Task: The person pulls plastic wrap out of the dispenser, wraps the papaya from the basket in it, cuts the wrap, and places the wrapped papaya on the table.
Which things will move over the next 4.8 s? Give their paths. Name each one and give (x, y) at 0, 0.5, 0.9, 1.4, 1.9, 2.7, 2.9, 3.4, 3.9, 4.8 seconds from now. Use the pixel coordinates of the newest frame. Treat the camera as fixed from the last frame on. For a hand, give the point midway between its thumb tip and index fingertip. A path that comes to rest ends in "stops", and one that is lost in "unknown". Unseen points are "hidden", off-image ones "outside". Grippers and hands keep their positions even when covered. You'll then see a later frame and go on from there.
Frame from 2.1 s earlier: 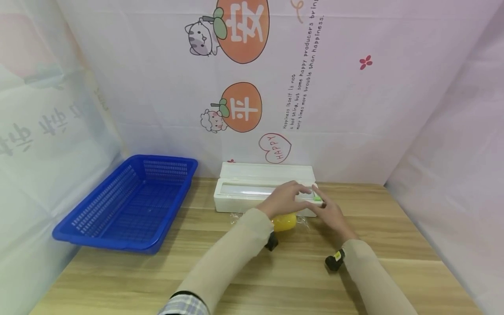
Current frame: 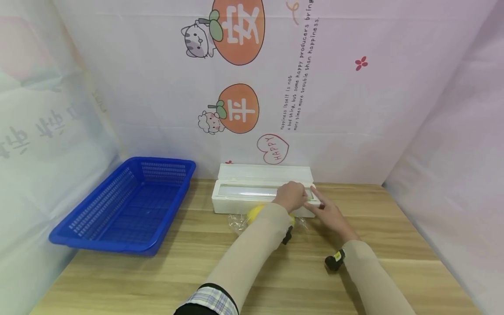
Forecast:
left hand: (311, 199) (299, 199) (297, 201) (296, 200) (297, 200) (285, 198) (279, 198) (272, 197) (259, 196) (241, 195)

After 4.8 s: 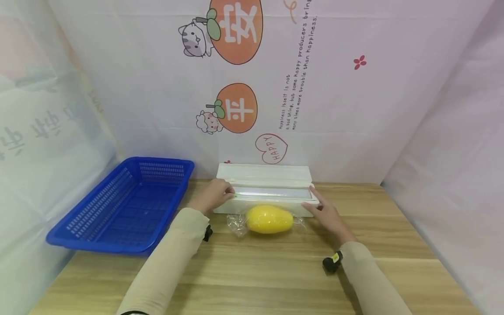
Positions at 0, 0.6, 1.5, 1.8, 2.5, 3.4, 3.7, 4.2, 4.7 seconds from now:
green slide cutter on the wrap dispenser: (235, 195) (229, 196) (225, 195) (226, 195) (226, 195) (225, 195) stops
left hand: (240, 195) (235, 196) (230, 195) (229, 195) (231, 195) (229, 195) (233, 195) (229, 195) (226, 195)

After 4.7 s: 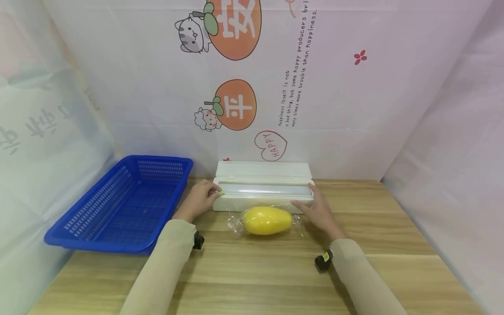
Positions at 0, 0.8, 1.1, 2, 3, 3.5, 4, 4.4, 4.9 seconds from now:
yellow papaya in plastic wrap: (267, 220) (267, 220) (267, 220) (267, 217) (268, 230) (269, 245) (269, 239) (270, 234) (270, 232)
left hand: (225, 193) (219, 192) (220, 192) (256, 208) (262, 230) (263, 241) (260, 231) (261, 223) (268, 224)
right hand: (306, 192) (307, 191) (308, 191) (288, 206) (283, 233) (286, 244) (286, 233) (288, 226) (289, 226)

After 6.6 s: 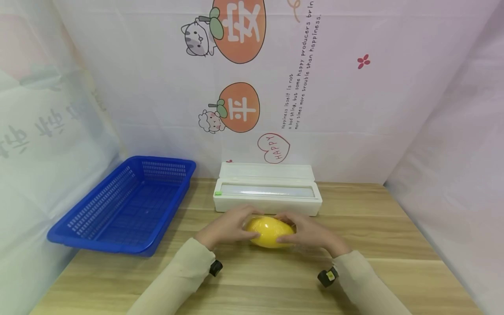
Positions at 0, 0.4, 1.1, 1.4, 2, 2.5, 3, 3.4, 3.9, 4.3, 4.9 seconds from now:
left hand: (267, 226) (270, 235) (267, 229) (266, 231) (268, 252) (273, 252) (267, 247) (270, 247) stops
right hand: (280, 229) (280, 231) (280, 226) (277, 227) (276, 225) (277, 223) (280, 224) (279, 237) (273, 241) (272, 234) (274, 232)

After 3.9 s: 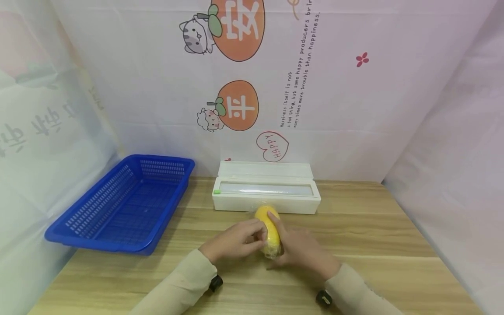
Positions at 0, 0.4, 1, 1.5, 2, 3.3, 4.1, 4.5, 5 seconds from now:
left hand: (270, 243) (269, 243) (271, 245) (270, 242) (265, 245) (268, 245) (260, 221) (269, 220) (271, 216)
right hand: (272, 239) (271, 233) (273, 230) (272, 229) (272, 228) (273, 228) (277, 222) (275, 221) (272, 220)

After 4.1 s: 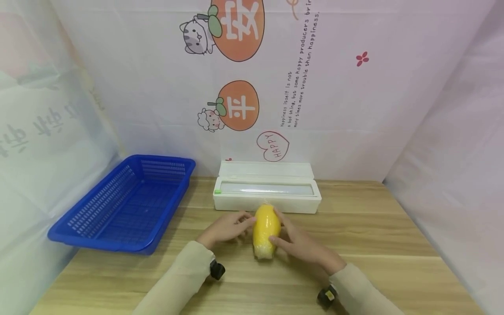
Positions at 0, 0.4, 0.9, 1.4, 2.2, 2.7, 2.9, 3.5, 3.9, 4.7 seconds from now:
left hand: (261, 220) (269, 220) (272, 216) stops
right hand: (277, 222) (276, 221) (272, 220) (277, 211) (273, 208) (271, 209) (271, 209) (274, 208) (276, 207) (277, 205)

